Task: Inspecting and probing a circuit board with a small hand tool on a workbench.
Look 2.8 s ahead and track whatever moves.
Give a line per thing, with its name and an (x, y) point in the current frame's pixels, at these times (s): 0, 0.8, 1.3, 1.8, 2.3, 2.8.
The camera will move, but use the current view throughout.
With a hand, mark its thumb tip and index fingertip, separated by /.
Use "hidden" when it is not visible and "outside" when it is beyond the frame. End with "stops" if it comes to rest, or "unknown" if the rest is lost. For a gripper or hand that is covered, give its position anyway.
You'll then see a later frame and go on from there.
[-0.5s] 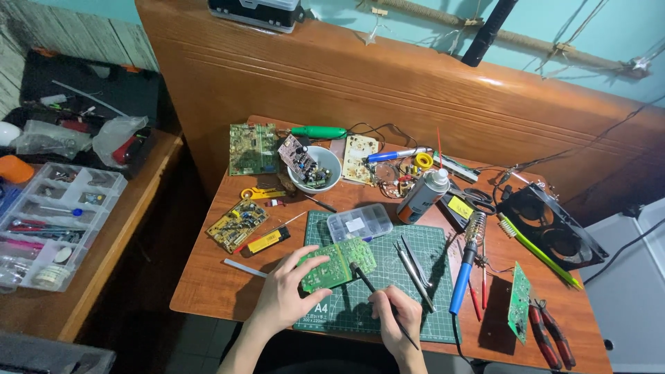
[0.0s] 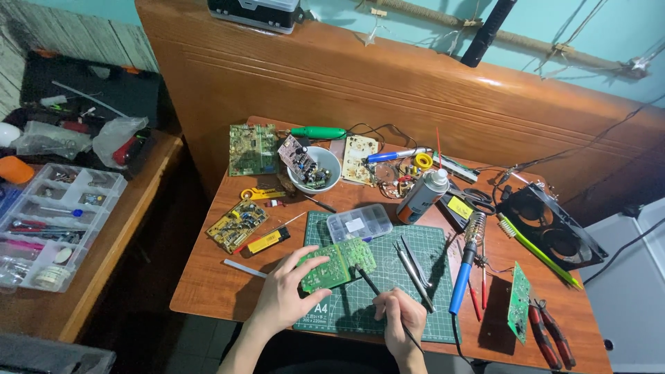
green circuit board: (337, 264) (335, 267) (339, 273) stops
thin black brush: (389, 308) (399, 312) (395, 315) (399, 319) (393, 311) (404, 323)
right hand: (393, 293)/(372, 305) (411, 295)/(382, 307) (410, 304)/(378, 312) (420, 312)/(382, 320) (414, 310)/(376, 310) (427, 312)/(388, 326)

